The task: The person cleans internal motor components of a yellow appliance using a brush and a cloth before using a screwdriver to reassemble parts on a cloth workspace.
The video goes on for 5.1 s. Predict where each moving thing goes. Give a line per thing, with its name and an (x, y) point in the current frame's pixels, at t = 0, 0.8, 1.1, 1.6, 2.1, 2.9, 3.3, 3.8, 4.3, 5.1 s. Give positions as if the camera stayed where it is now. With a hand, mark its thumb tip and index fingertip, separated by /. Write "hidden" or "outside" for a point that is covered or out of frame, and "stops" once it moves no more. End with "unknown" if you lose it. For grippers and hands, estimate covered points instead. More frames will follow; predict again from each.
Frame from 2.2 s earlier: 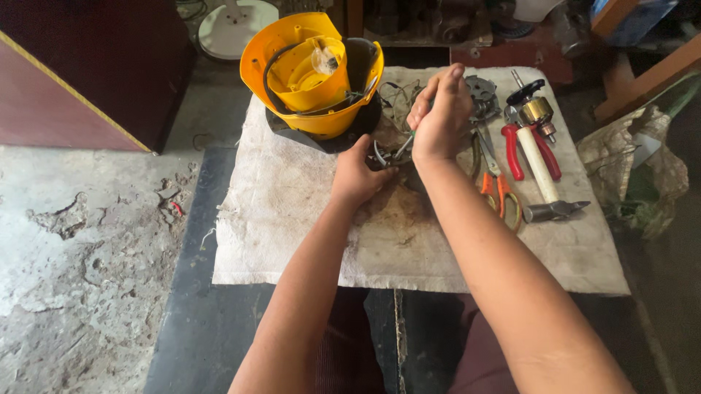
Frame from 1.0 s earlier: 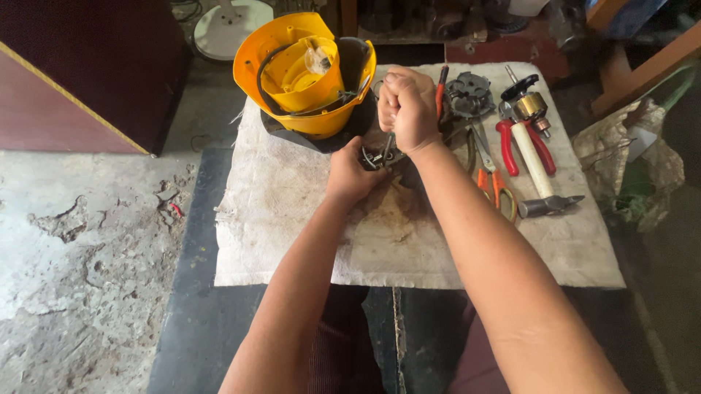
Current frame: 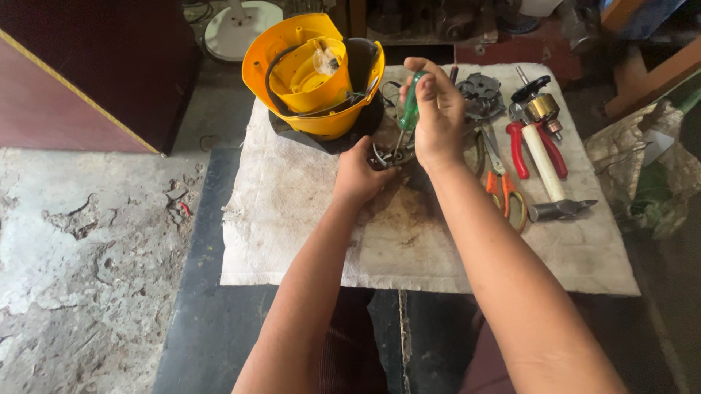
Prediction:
green-handled screwdriver: (409, 114) (412, 112) (410, 116) (414, 114) (414, 142) (450, 164) (468, 176) stops
left hand: (395, 170)/(381, 148) (396, 170)/(381, 147) (396, 170)/(380, 147) (395, 170)/(381, 146) (396, 163)/(378, 147) (381, 165)/(380, 142) (383, 171)/(378, 145) (384, 157)/(380, 145) stops
right hand: (427, 81)/(408, 67) (436, 74)/(421, 68) (437, 83)/(433, 74) (436, 78)/(432, 76) (398, 146)/(408, 140) (391, 163)/(397, 157) stops

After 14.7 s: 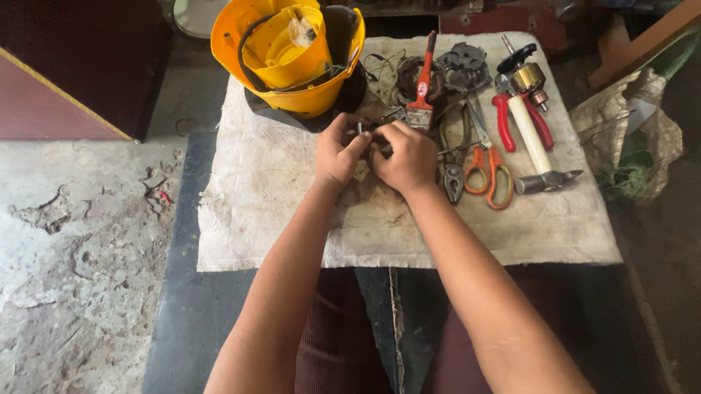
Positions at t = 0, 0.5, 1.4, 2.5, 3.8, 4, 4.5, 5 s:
green-handled screwdriver: hidden hidden (390, 173) (390, 173) (414, 86) (418, 88) stops
left hand: (366, 135)/(362, 125) (366, 136)/(362, 126) (356, 132)/(357, 123) (341, 135)/(347, 112) (362, 120)/(359, 127) stops
right hand: (371, 143)/(377, 137) (372, 146)/(377, 136) (390, 129)/(395, 128) (395, 137)/(393, 131) (422, 67)/(434, 45) (424, 73)/(443, 54) (428, 74)/(453, 54) (428, 72)/(454, 55)

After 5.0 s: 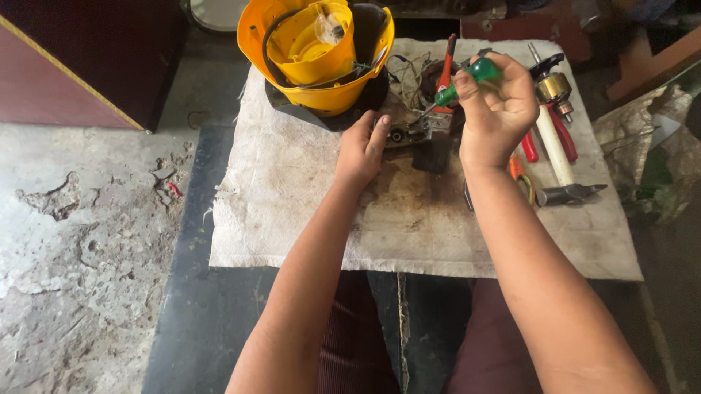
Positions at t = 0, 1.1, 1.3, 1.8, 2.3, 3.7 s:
green-handled screwdriver: (451, 92) (425, 80) (431, 79) stops
left hand: (387, 118)/(380, 126) (378, 115)/(378, 122) (375, 116)/(378, 112) (377, 116)/(378, 108) (380, 118)/(381, 110) (385, 119)/(385, 112)
right hand: (461, 76)/(489, 60) (420, 50)/(432, 31) (429, 53)/(439, 31) (423, 57)/(435, 37) (422, 61)/(434, 38) (427, 48)/(440, 49)

